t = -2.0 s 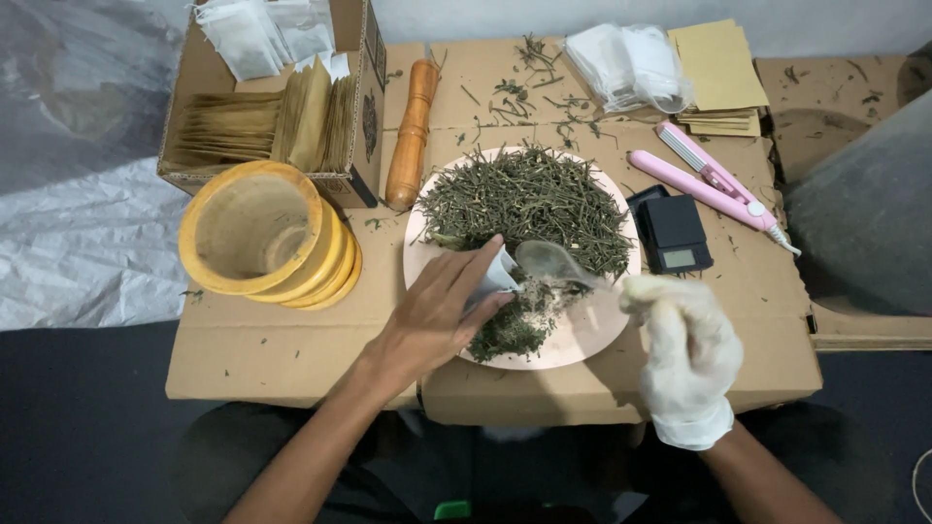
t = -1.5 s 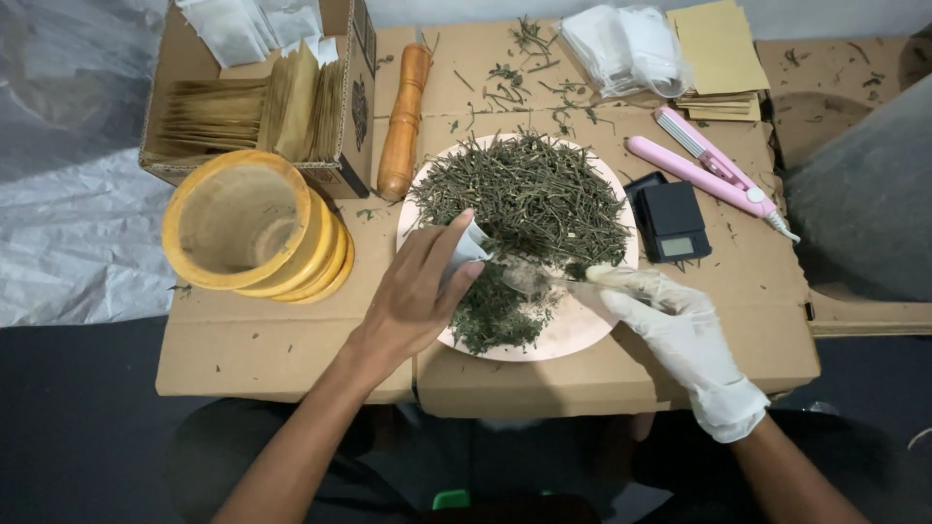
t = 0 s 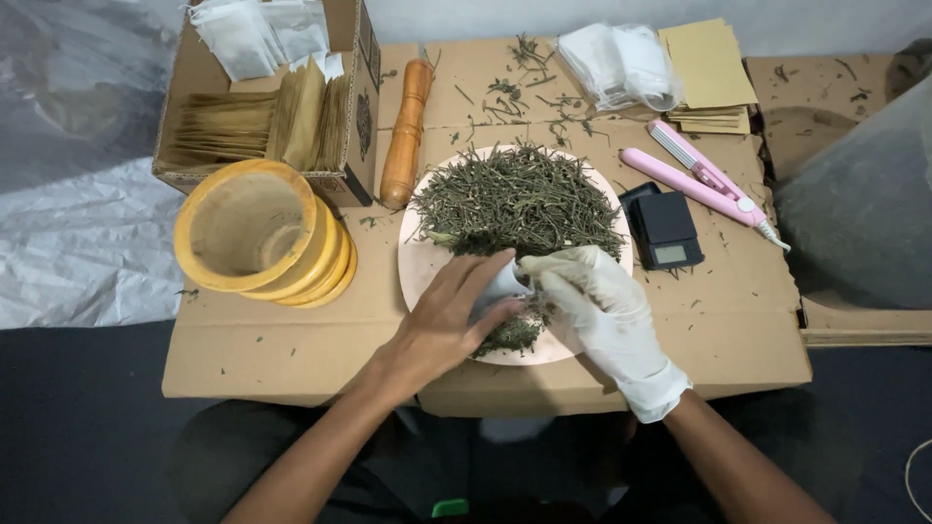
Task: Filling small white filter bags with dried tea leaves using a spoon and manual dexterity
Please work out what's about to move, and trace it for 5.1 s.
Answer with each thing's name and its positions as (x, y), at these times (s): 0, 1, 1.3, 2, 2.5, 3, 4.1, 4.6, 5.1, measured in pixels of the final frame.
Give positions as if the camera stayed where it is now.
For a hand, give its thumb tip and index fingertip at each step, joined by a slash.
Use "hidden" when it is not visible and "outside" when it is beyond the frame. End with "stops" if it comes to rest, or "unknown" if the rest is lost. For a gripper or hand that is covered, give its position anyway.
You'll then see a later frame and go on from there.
small white filter bag: (502, 284) (501, 282) (526, 291) (519, 279) (540, 272) (526, 272) (513, 277) (507, 289) (502, 286)
left hand: (519, 312)/(513, 258) (498, 272)/(484, 269) (509, 286)/(503, 286) (503, 274)/(498, 277) (512, 289)/(511, 275) (504, 283)/(498, 284) (511, 287)/(507, 287) (506, 284)/(491, 280) (492, 269)/(496, 272)
right hand: (535, 271)/(529, 258) (518, 297)/(522, 269) (540, 286)/(542, 273) (504, 306)/(505, 283) (506, 308)/(509, 279) (507, 306)/(509, 278) (513, 299)/(520, 283) (522, 304)/(524, 289) (523, 310)/(525, 291)

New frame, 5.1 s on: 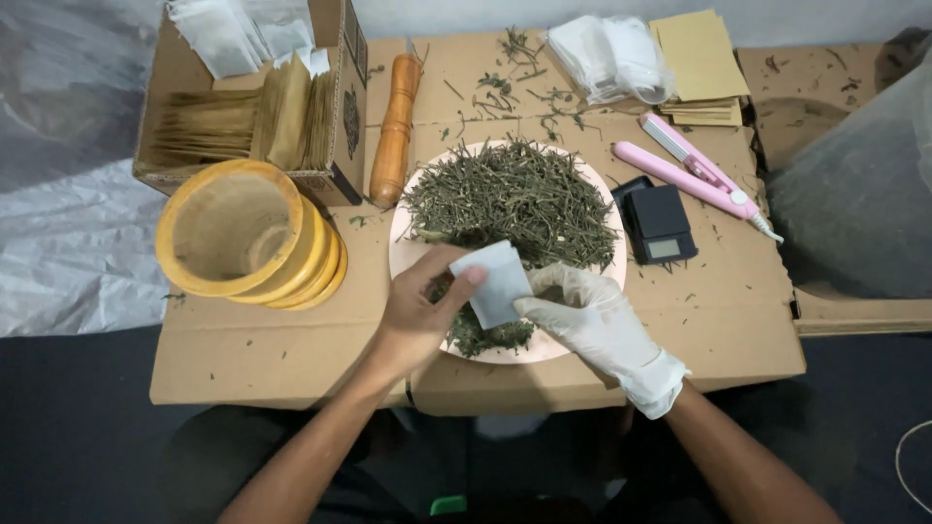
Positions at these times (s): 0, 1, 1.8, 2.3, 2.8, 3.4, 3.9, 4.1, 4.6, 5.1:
small white filter bag: (494, 284) (496, 295) (497, 306) (496, 304) (497, 310) (504, 315) (512, 275) (518, 280) (538, 270) (534, 270)
left hand: (483, 267)/(487, 270) (485, 278)/(486, 276) (495, 293)/(494, 291) (491, 284)/(501, 282) (500, 290)/(495, 286) (497, 293)/(495, 294) (509, 287)/(502, 288) (499, 290)/(496, 293) (510, 293)/(510, 284) (502, 297)/(503, 295)
right hand: (516, 307)/(517, 289) (510, 311)/(511, 295) (511, 307)/(510, 291) (512, 312)/(509, 297) (509, 308)/(508, 296) (521, 310)/(514, 295) (533, 294)/(533, 275) (501, 330)/(501, 296) (501, 310)/(503, 276) (506, 304)/(502, 276)

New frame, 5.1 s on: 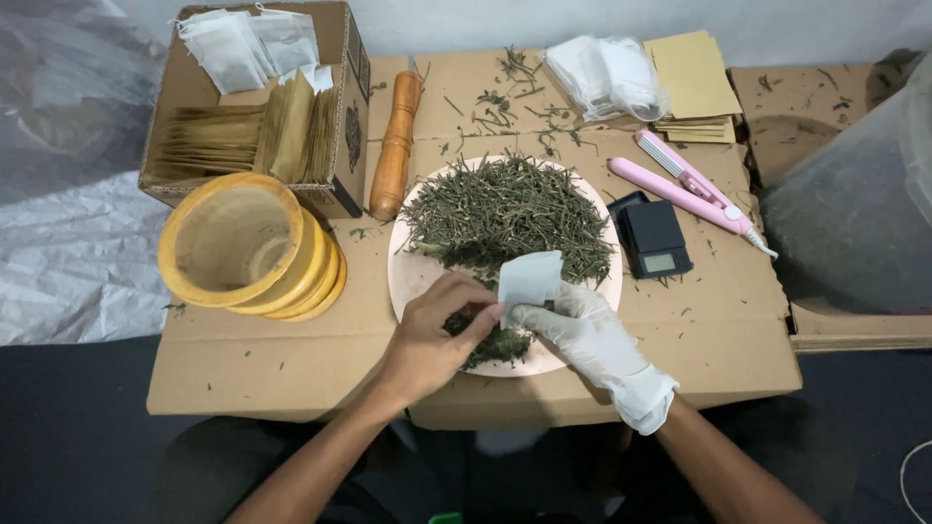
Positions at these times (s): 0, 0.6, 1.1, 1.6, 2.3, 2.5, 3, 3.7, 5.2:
small white filter bag: (530, 282) (519, 287) (505, 281) (507, 282) (490, 283) (488, 285) (484, 292) (504, 304) (499, 296)
left hand: (499, 309)/(499, 308) (503, 311)/(498, 307) (502, 306)/(493, 307) (491, 307)/(482, 307) (503, 317)/(503, 277) (494, 309)/(494, 270) (491, 300)/(496, 274) (504, 323)/(502, 304) (490, 306)/(487, 286)
right hand: (503, 316)/(499, 289) (495, 320)/(498, 292) (509, 319)/(515, 297) (510, 310)/(511, 291) (513, 316)/(514, 299) (511, 316)/(512, 296) (510, 310)/(509, 293) (516, 317)/(516, 294) (518, 298)/(522, 276)

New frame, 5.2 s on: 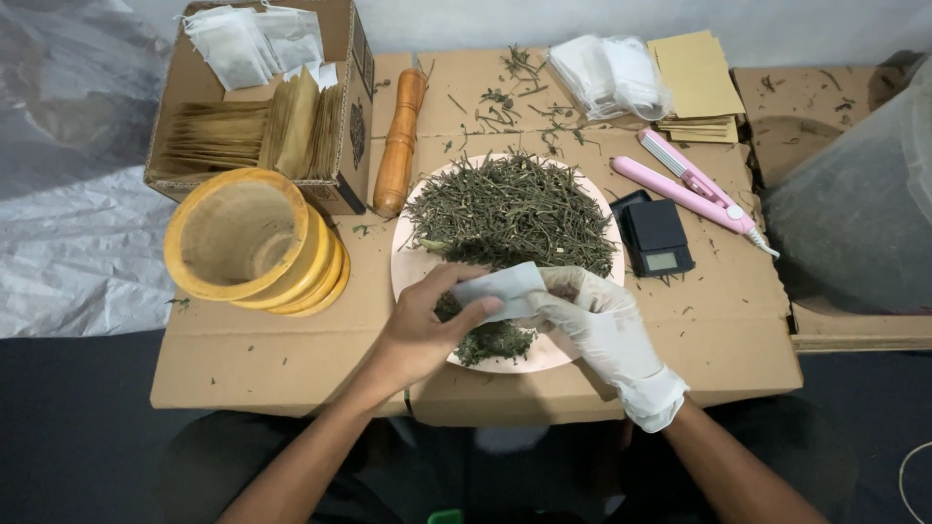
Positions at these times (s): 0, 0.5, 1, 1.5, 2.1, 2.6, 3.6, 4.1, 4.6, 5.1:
small white filter bag: (502, 293) (500, 304) (516, 299) (507, 309) (495, 309) (500, 310) (531, 303) (501, 281) (467, 271) (459, 271)
left hand: (494, 303)/(490, 283) (496, 303)/(498, 293) (502, 309)/(499, 291) (502, 307)/(507, 304) (493, 296)/(497, 295) (510, 289)/(514, 290) (526, 297)/(537, 274) (510, 300)/(507, 267) (470, 287)/(469, 249) (466, 289)/(461, 246)
right hand: (521, 295)/(525, 274) (534, 300)/(530, 289) (523, 302)/(523, 288) (510, 310)/(513, 293) (516, 328)/(518, 298) (522, 328)/(523, 306) (527, 331)/(517, 307) (545, 308)/(533, 273) (560, 320)/(573, 312) (546, 315)/(547, 305)

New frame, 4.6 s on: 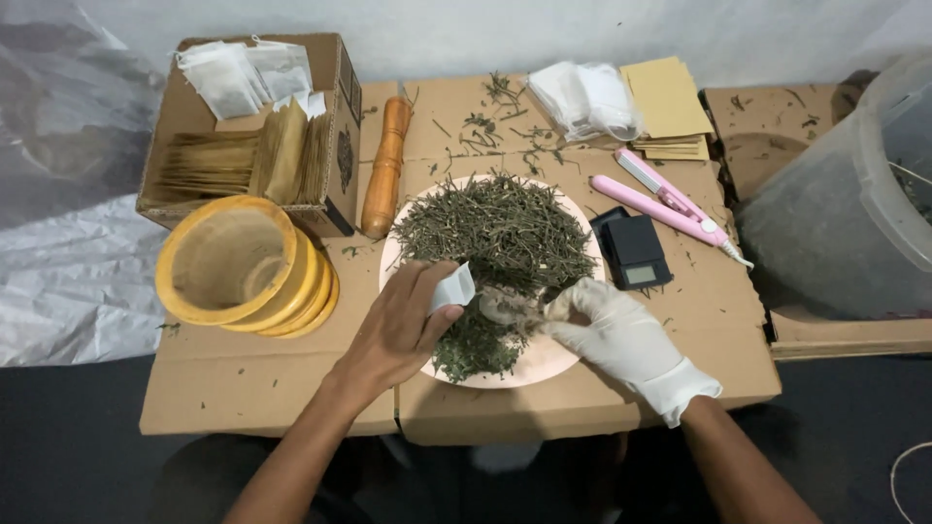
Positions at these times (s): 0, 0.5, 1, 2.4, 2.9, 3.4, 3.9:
small white filter bag: (453, 290) (446, 290) (431, 283) (450, 303) (454, 306) (473, 315) (479, 310)
clear plastic spoon: (521, 311) (512, 299) (523, 285) (515, 314) (526, 304) (523, 307) hidden
left hand: (456, 306)/(455, 268) (453, 308)/(447, 266) (434, 301)/(436, 260) (456, 327)/(455, 279) (459, 328)/(459, 281) (487, 341)/(479, 291) (487, 331)/(473, 282)
right hand: (546, 335)/(558, 326) (532, 330)/(531, 321) (543, 347)/(537, 333) (545, 280)/(537, 310) (585, 265)/(561, 282) (571, 271)/(545, 286) (532, 359)/(516, 323)

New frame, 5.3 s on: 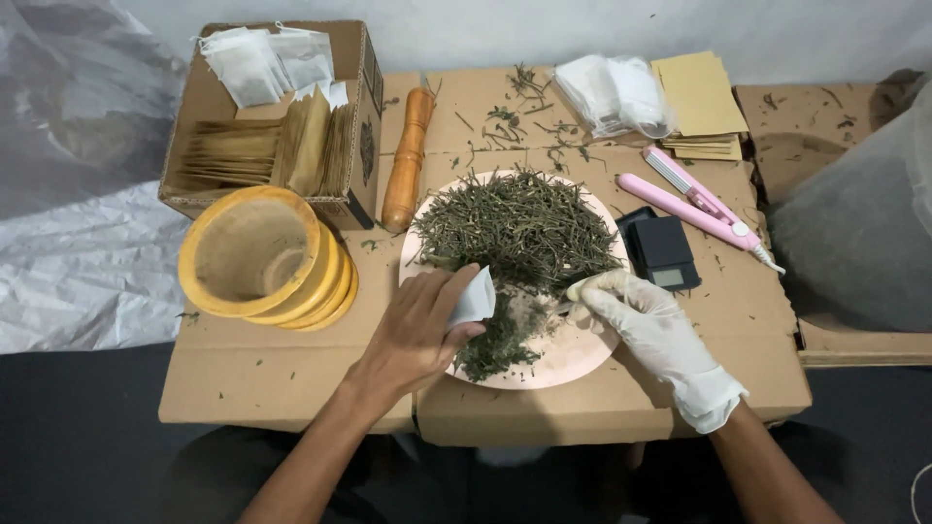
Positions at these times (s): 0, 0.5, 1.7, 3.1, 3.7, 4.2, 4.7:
small white filter bag: (473, 297) (478, 298) (497, 307) (487, 297) (479, 288) stops
left hand: (486, 331)/(479, 269) (486, 330)/(482, 273) (509, 336)/(500, 283) (497, 324)/(485, 271) (487, 311)/(480, 269) (487, 311)/(481, 264) (491, 318)/(472, 263)
right hand: (580, 287)/(573, 292) (583, 279)/(577, 282) (548, 309)/(542, 304) (587, 339)/(603, 324) (593, 292)/(582, 290) (574, 318)/(571, 295) (576, 337)/(577, 321)

